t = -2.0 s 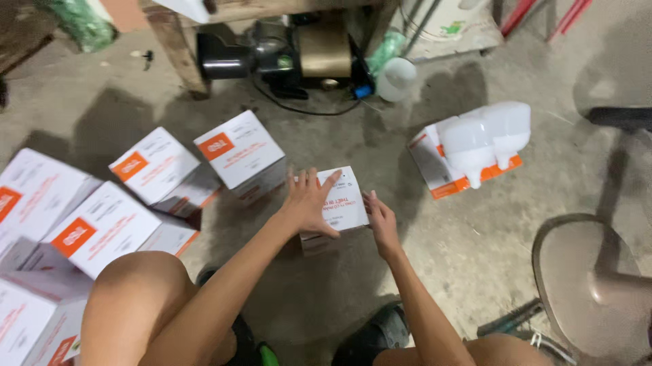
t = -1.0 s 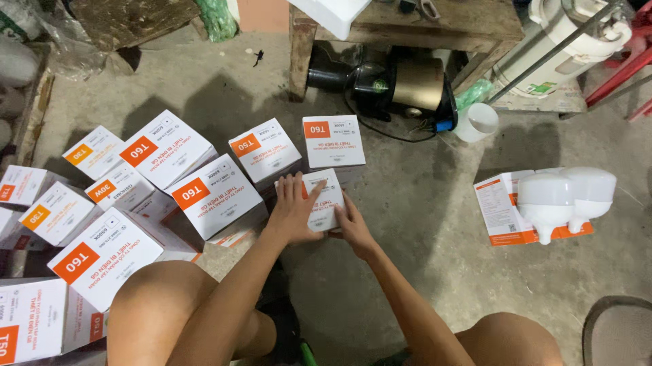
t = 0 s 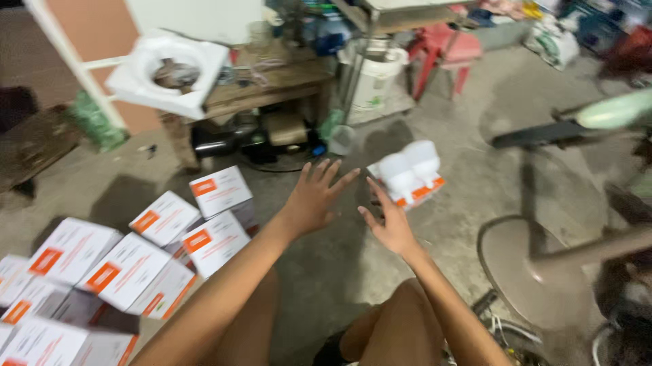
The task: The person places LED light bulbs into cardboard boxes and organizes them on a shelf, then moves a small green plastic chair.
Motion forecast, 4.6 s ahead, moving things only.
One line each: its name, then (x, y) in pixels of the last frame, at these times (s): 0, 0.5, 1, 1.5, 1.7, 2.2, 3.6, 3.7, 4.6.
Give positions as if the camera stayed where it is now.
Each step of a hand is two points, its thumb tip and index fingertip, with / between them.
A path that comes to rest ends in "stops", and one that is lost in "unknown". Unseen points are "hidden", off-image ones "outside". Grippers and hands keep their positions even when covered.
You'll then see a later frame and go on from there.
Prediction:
large white LED bulb: (397, 175) (397, 175) (386, 176) (362, 178) (348, 161) (340, 156) (315, 223) (317, 226) (325, 225)
white and orange T50 bulb box: (387, 188) (387, 188) (387, 188) (387, 188) (379, 187) (374, 190) (355, 212) (352, 213) (348, 205)
left hand: (329, 217)/(356, 173) (370, 193)/(369, 178) (377, 170)/(366, 166) (366, 166)/(349, 156) (350, 154)/(340, 152) (344, 149)/(332, 145) (322, 249)/(339, 210) (325, 251)/(338, 215) (326, 248)/(337, 216)
right hand: (362, 214)/(369, 180) (401, 214)/(413, 204) (382, 208)/(404, 194) (376, 206)/(383, 191) (373, 201)/(398, 181) (363, 200)/(387, 176) (345, 237)/(376, 217) (346, 239)/(371, 216) (349, 224)/(356, 196)

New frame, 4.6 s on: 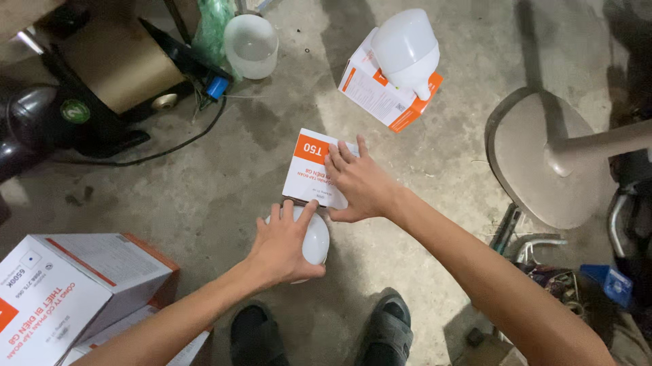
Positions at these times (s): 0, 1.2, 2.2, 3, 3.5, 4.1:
large white LED bulb: (301, 242) (302, 238) (258, 159) (301, 166) (296, 163) (314, 163)
white and orange T50 bulb box: (321, 171) (329, 165) (301, 167) (300, 155) (294, 158) (317, 158)
left hand: (314, 272)/(312, 204) (318, 266)/(313, 197) (291, 175)/(254, 93) (322, 206)/(322, 163) (318, 190)/(318, 151) (276, 122)/(277, 88)
right hand: (335, 211)/(332, 156) (388, 111)/(404, 97) (328, 172)/(323, 170) (338, 168)/(331, 176) (338, 166)/(334, 179) (327, 178)/(342, 148)

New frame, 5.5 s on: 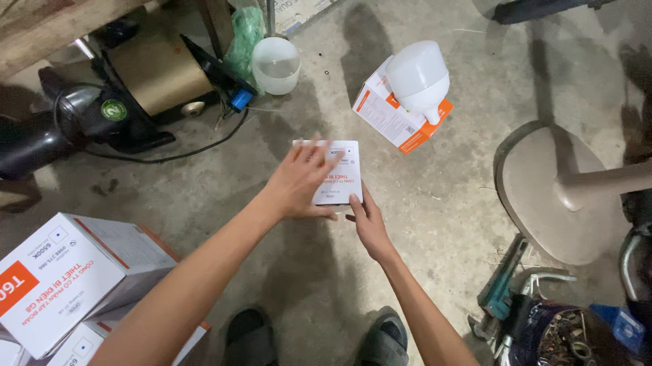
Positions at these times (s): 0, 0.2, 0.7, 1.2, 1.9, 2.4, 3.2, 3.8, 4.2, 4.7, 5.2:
white and orange T50 bulb box: (328, 175) (319, 175) (166, 204) (155, 224) stops
large white LED bulb: (419, 78) (419, 78) (419, 78) (419, 78) (419, 77) (402, 89) outside (334, 153) (363, 300) outside outside
white and orange T50 bulb box: (395, 113) (395, 113) (395, 113) (395, 113) (395, 113) (416, 108) (372, 79) (347, 200) (349, 252) (336, 255) (326, 247)
left hand: (332, 215)/(336, 159) (317, 213)/(334, 140) (198, 234)/(171, 156) (277, 210)/(268, 144) (386, 134)/(377, 108) (382, 98)/(358, 82) (308, 28)/(245, 1) (337, 182)/(283, 87) (358, 279)/(320, 198) outside/(314, 295) (337, 361)/(312, 283)
right hand: (353, 196)/(357, 178) (347, 197)/(351, 177) (231, 226)/(230, 192) (276, 207)/(276, 166) (420, 132)/(446, 113) (415, 135)/(424, 114) (374, 128)/(421, 81) (322, 243)/(385, 200) (315, 291)/(378, 256) (354, 312)/(353, 231) (356, 269)/(359, 237)

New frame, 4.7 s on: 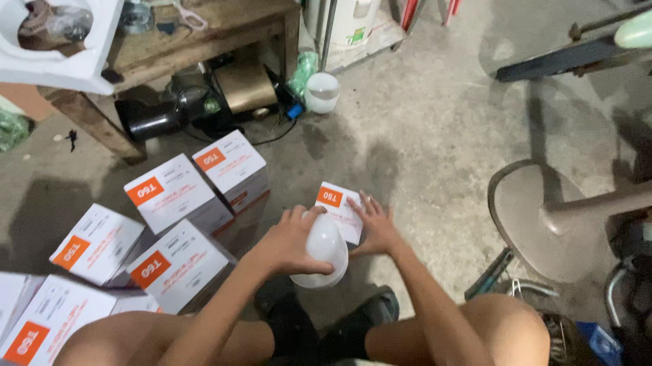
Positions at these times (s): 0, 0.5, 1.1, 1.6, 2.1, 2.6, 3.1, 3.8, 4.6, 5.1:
large white LED bulb: (318, 250) (316, 259) (313, 262) (312, 263) (312, 262) (318, 263) (303, 210) (339, 193) (322, 202) (321, 217)
white and orange T50 bulb box: (339, 211) (333, 207) (332, 208) (331, 210) (330, 210) (336, 206) (343, 214) (347, 207) (317, 207) (326, 211)
left hand: (326, 270)/(321, 207) (331, 282)/(320, 228) (327, 287)/(319, 229) (324, 293)/(324, 229) (322, 290)/(324, 233) (329, 289)/(322, 234) (306, 234)/(295, 173) (362, 215)/(337, 167) (338, 219)/(320, 180) (306, 188)/(303, 179)
right hand: (347, 254)/(353, 195) (352, 225)/(357, 203) (340, 234)/(341, 207) (339, 237)/(349, 214) (335, 229)/(351, 202) (336, 211)/(369, 182) (331, 232)/(350, 206) (355, 221)/(353, 231) (344, 211)/(339, 216) (339, 223)/(352, 203)

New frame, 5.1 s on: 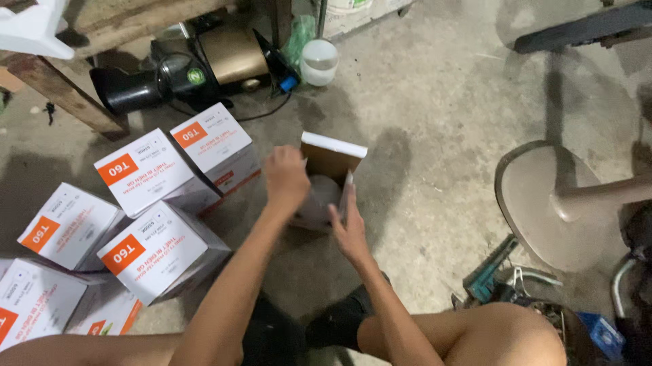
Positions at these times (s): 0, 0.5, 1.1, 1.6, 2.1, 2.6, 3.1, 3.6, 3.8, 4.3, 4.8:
white and orange T50 bulb box: (325, 190) (323, 197) (322, 187) (316, 172) (226, 45) hidden hidden hidden hidden hidden hidden
left hand: (303, 166)/(300, 156) (321, 210)/(304, 160) (307, 214)/(313, 195) (309, 174)/(304, 168) (243, 93)/(165, 52) unknown
right hand: (338, 207)/(354, 184) (327, 219)/(349, 197) (339, 209)/(348, 198) (331, 167)/(331, 172) (261, 62)/(289, 44) unknown

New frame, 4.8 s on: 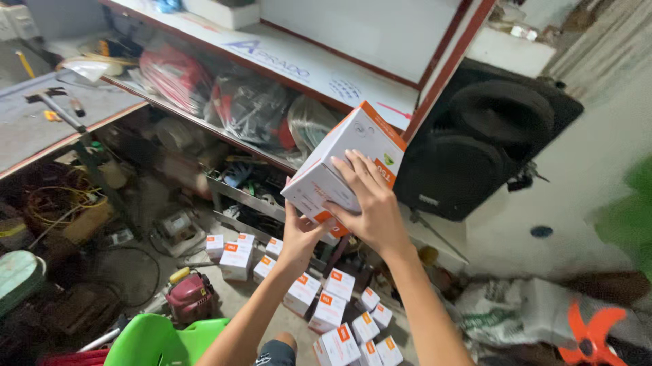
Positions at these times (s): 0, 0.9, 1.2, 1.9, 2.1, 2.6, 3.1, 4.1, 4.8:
white and orange T50 bulb box: (346, 170) (306, 119) (299, 123) (333, 136) (333, 137) (324, 118) (324, 118) hidden hidden
small green plastic chair: (163, 346) (163, 346) (163, 346) (163, 346) (163, 346) (163, 346) (163, 346) outside outside
left hand: (332, 223)/(295, 184) (301, 146)/(280, 135) (293, 150)/(274, 142) (321, 161)/(304, 156) (323, 161)/(306, 157) (300, 150)/(293, 142) (170, 229)/(159, 213) outside outside
right hand: (326, 203)/(339, 157) (307, 128)/(309, 95) (298, 135)/(299, 106) (324, 141)/(326, 123) (325, 143)/(326, 126) (303, 141)/(305, 126) (194, 214)/(187, 200) outside outside

